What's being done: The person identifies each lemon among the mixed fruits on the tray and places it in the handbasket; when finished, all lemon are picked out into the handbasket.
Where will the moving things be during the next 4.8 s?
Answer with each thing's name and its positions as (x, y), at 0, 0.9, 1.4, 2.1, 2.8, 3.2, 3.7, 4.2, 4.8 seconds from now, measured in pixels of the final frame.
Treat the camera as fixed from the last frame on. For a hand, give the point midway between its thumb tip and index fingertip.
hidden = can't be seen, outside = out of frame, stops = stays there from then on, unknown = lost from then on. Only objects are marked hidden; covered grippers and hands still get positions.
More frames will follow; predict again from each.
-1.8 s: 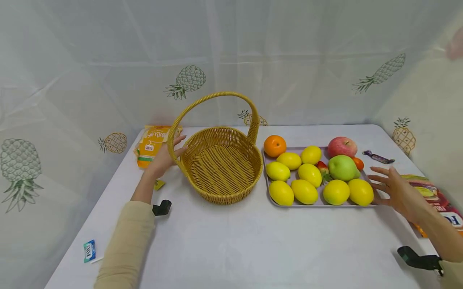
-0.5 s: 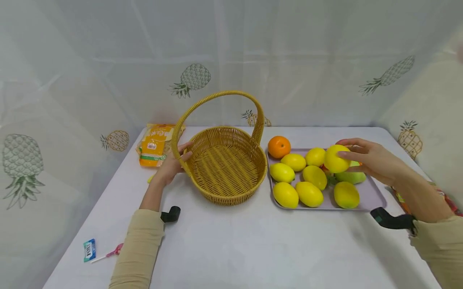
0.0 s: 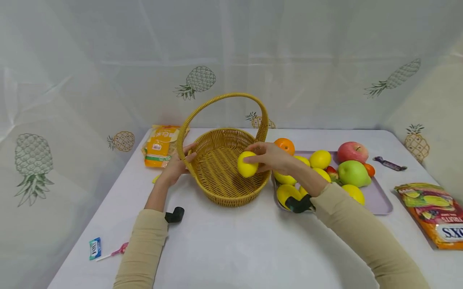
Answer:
yellow lemon: (247, 164) (212, 176) stops
yellow lemon: (354, 195) (354, 195) (354, 195) (354, 195) (344, 197) (335, 177) (256, 164) (230, 178) (225, 185)
right hand: (247, 157) (214, 166) (259, 147) (374, 171) (349, 191) (338, 169) (256, 159) (227, 175) (224, 175)

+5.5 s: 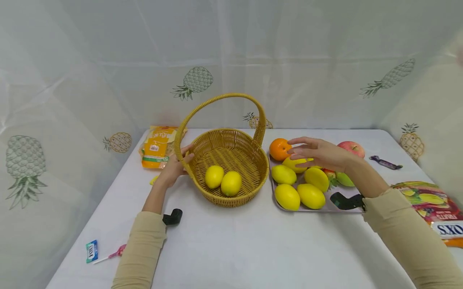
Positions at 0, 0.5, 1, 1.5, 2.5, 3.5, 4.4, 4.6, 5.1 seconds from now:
yellow lemon: (311, 196) (311, 196) (312, 196) (310, 175) (238, 172) (242, 180) stops
right hand: (294, 151) (317, 184) (311, 196) (313, 171) (234, 169) (239, 167) (292, 179) (291, 190) (289, 195)

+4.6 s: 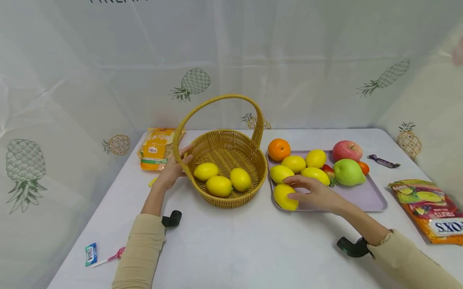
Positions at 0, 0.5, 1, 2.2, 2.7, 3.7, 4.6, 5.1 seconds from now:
yellow lemon: (286, 197) (286, 197) (269, 166) (225, 167) stops
yellow lemon: (316, 177) (316, 177) (316, 177) (316, 177) (316, 178) (317, 180) (291, 163) (244, 172)
right hand: (289, 190) (287, 195) (271, 162) (224, 163) (242, 153) (314, 173) (287, 159) (242, 170)

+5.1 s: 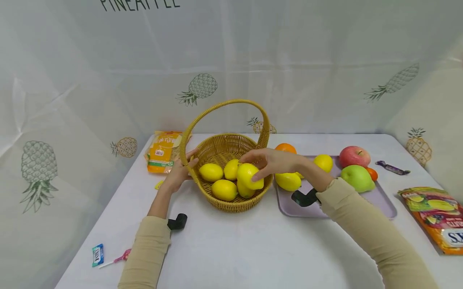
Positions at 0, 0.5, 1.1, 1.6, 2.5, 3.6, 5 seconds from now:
yellow lemon: (250, 176) (239, 191) (236, 196) stops
yellow lemon: (288, 181) (288, 181) (288, 181) (288, 181) (288, 183) (265, 170) (246, 186)
right hand: (248, 173) (235, 192) (231, 198) (251, 167) (287, 180) (266, 166) (245, 183)

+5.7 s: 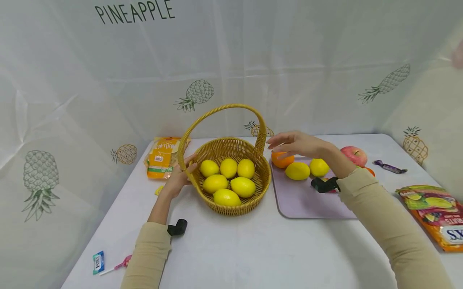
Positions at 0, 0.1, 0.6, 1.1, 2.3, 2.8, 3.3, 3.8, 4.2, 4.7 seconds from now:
yellow lemon: (319, 167) (319, 167) (319, 167) (325, 171) (231, 148) (222, 148) (223, 154) stops
right hand: (274, 148) (285, 142) (315, 151) (321, 167) (229, 142) (219, 144) (219, 152) (220, 147) (238, 145) (285, 157)

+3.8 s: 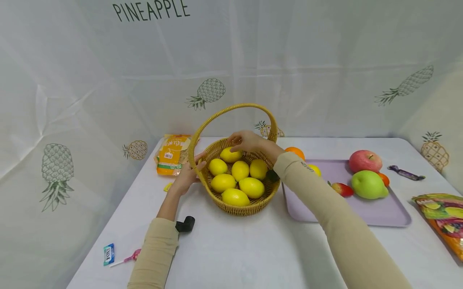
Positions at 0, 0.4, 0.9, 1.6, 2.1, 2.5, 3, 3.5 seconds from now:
yellow lemon: (313, 171) (313, 171) (313, 171) (308, 174) (299, 157) (265, 166) (252, 169) hidden
right hand: (230, 147) (248, 144) (296, 159) (308, 174) (302, 154) (264, 163) (250, 168) unknown

